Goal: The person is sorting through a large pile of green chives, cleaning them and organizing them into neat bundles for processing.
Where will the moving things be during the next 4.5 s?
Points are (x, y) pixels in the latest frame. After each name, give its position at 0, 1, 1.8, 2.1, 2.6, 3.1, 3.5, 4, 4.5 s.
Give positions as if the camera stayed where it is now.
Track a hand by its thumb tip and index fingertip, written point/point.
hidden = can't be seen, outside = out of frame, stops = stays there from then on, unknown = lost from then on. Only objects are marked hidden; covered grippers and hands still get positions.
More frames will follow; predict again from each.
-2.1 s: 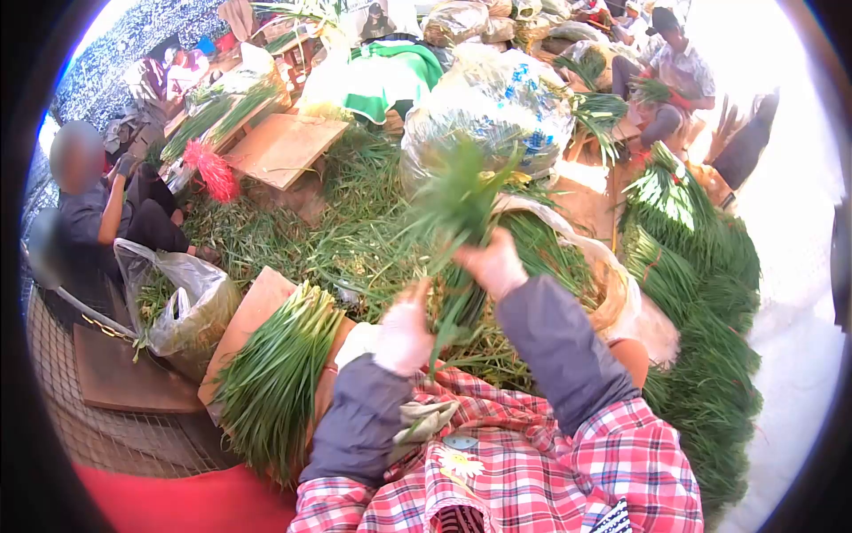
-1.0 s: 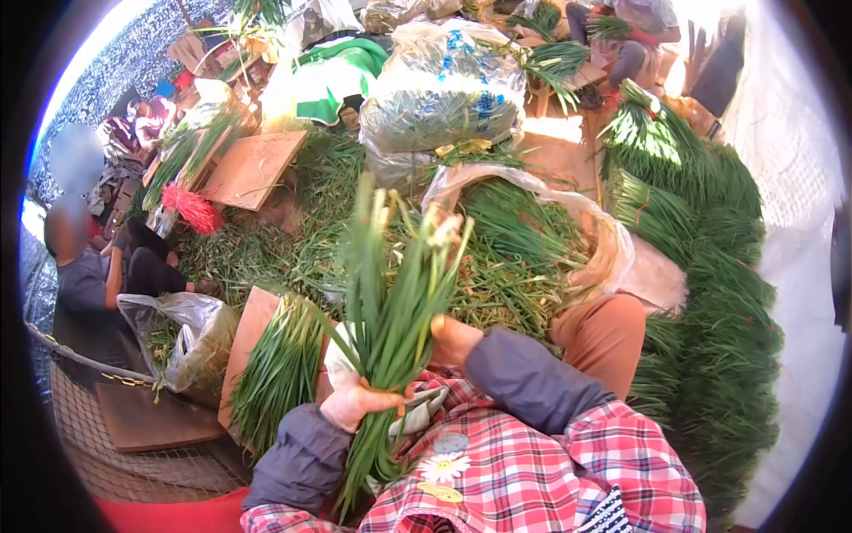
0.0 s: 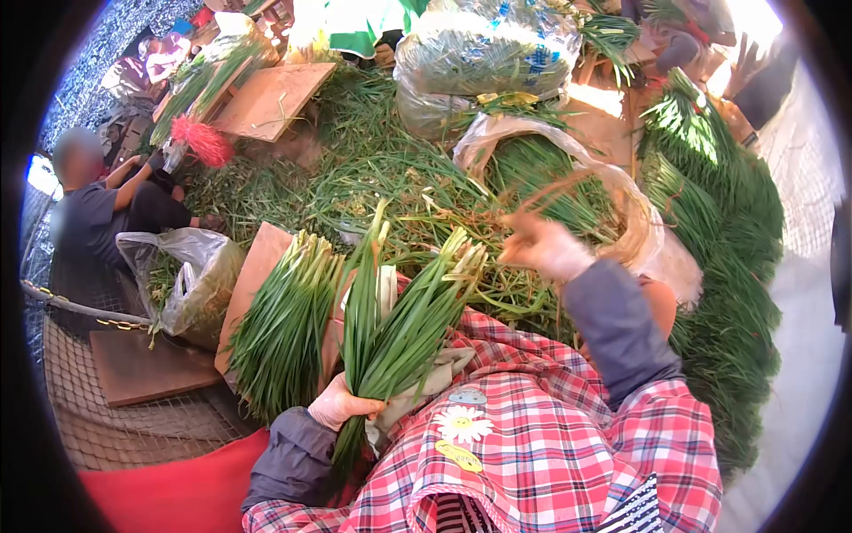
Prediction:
bunch of green chives: (393, 333) (387, 326) (382, 320) (380, 317) (376, 319) (389, 329) (390, 326) (383, 336) (382, 329)
left hand: (383, 407)/(389, 386) (375, 406)/(384, 388) (374, 395)/(383, 376) (372, 394)/(380, 375) (360, 399)/(364, 378) (360, 400)/(365, 375) (357, 399)/(362, 371) (359, 412)/(366, 393) (375, 412)/(381, 394)
right hand: (505, 253)/(500, 223) (551, 256)/(550, 254) (451, 254)/(452, 230) (446, 281)/(440, 260) (453, 306)/(441, 289) (457, 324)/(445, 302) (448, 318)/(439, 307) (550, 238)/(554, 239) (463, 259)/(458, 260)

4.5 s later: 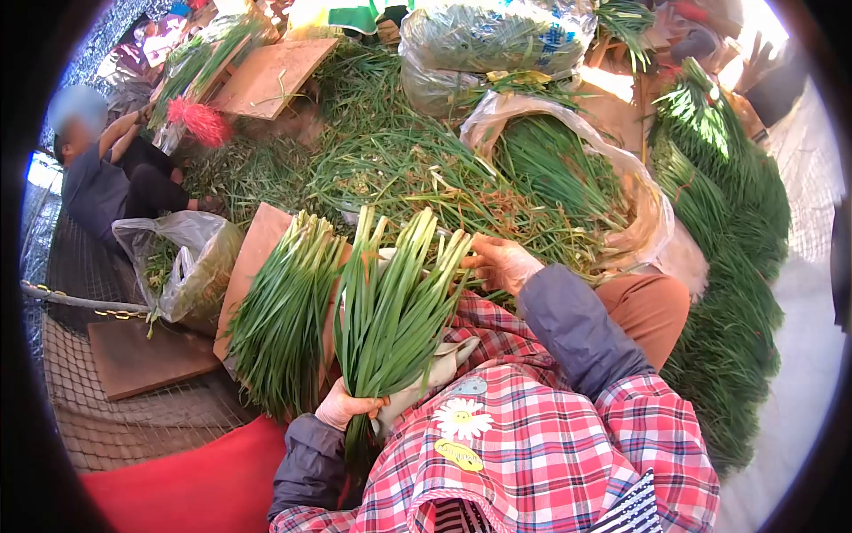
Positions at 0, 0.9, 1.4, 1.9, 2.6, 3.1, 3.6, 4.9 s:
bunch of green chives: (386, 317) (389, 318) (392, 317) (393, 313) (392, 314) (406, 330) (411, 335) (475, 205)
left hand: (379, 404)/(385, 385) (379, 402)/(383, 380) (374, 403)/(379, 381) (380, 402)/(384, 378) (381, 400)/(385, 379) (367, 400)/(366, 357) (363, 399)/(364, 356) (434, 310)/(414, 247)
right hand: (473, 244)/(467, 245) (450, 291)/(442, 283) (490, 221)/(479, 195) (438, 389)/(428, 382) (438, 410)/(422, 408) (439, 285)/(402, 238) (427, 263)/(418, 250) (482, 247)/(441, 220)

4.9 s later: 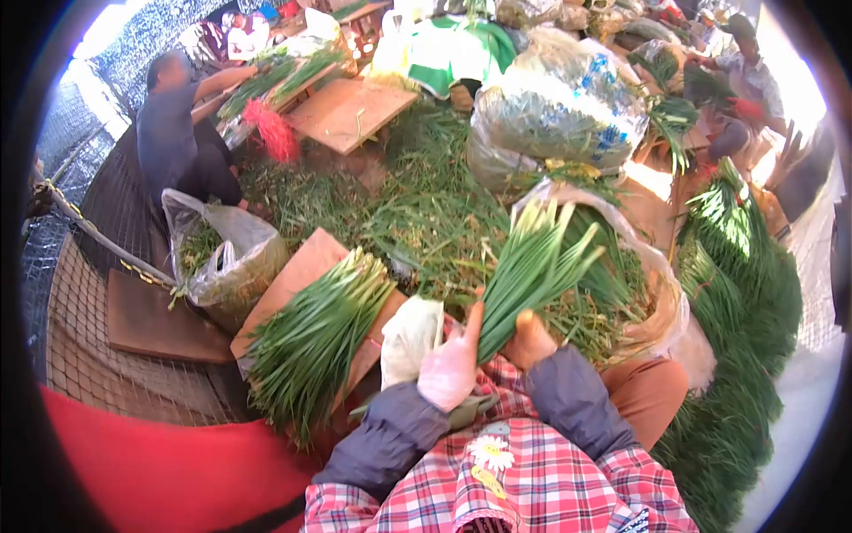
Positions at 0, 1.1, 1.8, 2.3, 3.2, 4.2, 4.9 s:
bunch of green chives: (526, 280) (499, 361) (539, 347) (588, 342) (586, 346) (530, 365) (529, 375)
left hand: (471, 361)/(469, 304) (472, 317)/(483, 281) (459, 305)/(476, 267) (518, 320)/(514, 258) (542, 257)/(557, 237) (492, 286)/(497, 271) (488, 298)/(495, 270)
right hand: (528, 314)/(494, 286) (521, 402)/(497, 384) (551, 365)/(506, 349) (596, 335)/(560, 317) (596, 357)/(554, 343) (593, 278)/(589, 280) (592, 316)/(592, 293)

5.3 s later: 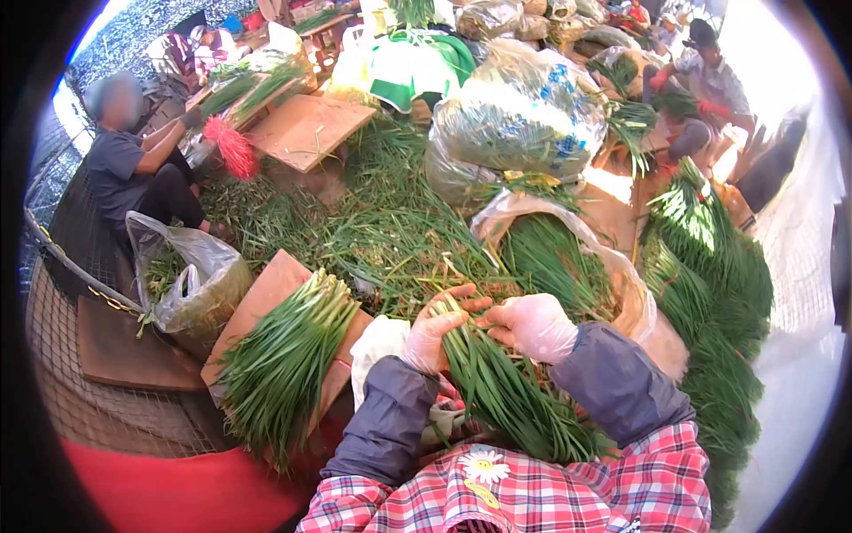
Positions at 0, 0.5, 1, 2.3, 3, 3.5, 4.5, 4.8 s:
bunch of green chives: (503, 384) (500, 388) (497, 394) (516, 242) (449, 283) (432, 266) (349, 266) (254, 241)
left hand: (462, 315)/(469, 286) (454, 309)/(461, 289) (443, 316)/(449, 295) (524, 435)/(550, 423) (448, 314)/(477, 294) (464, 318)/(469, 279) (373, 260)/(367, 238) (249, 227)/(243, 206)
right hand: (492, 331)/(493, 323) (467, 352)/(485, 337) (532, 269)/(532, 271) (537, 306)/(479, 279) (493, 339)/(456, 344) (505, 265)/(500, 259) (627, 259)/(603, 247) (600, 308)/(588, 300)

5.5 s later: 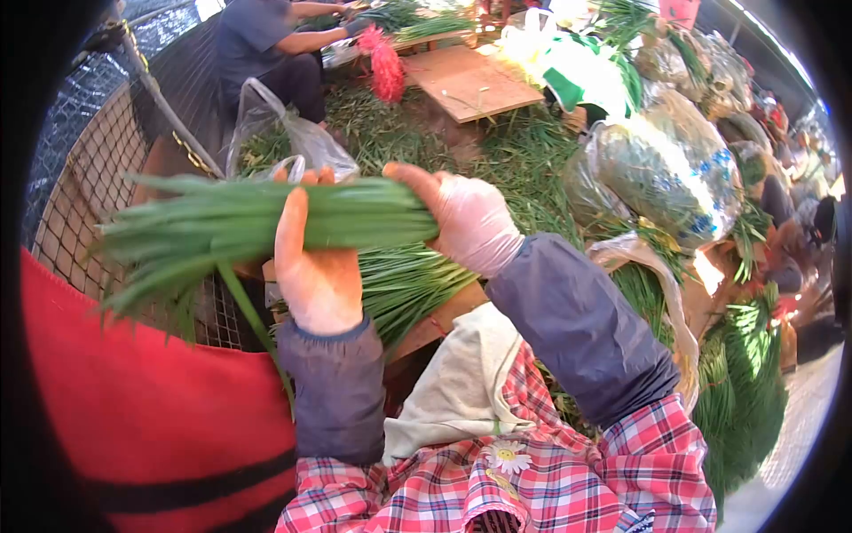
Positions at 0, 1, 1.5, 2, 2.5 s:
bunch of green chives: (286, 220) (380, 255) hidden hidden hidden
left hand: (302, 202)/(295, 171) (426, 290)/(405, 229) (429, 293)/(403, 237) (427, 311)/(400, 243) (413, 305)/(402, 242)
right hand: (430, 233)/(405, 172) (454, 213)/(459, 198) (455, 247)/(468, 246) (444, 294)/(444, 292) (437, 314)/(435, 315)

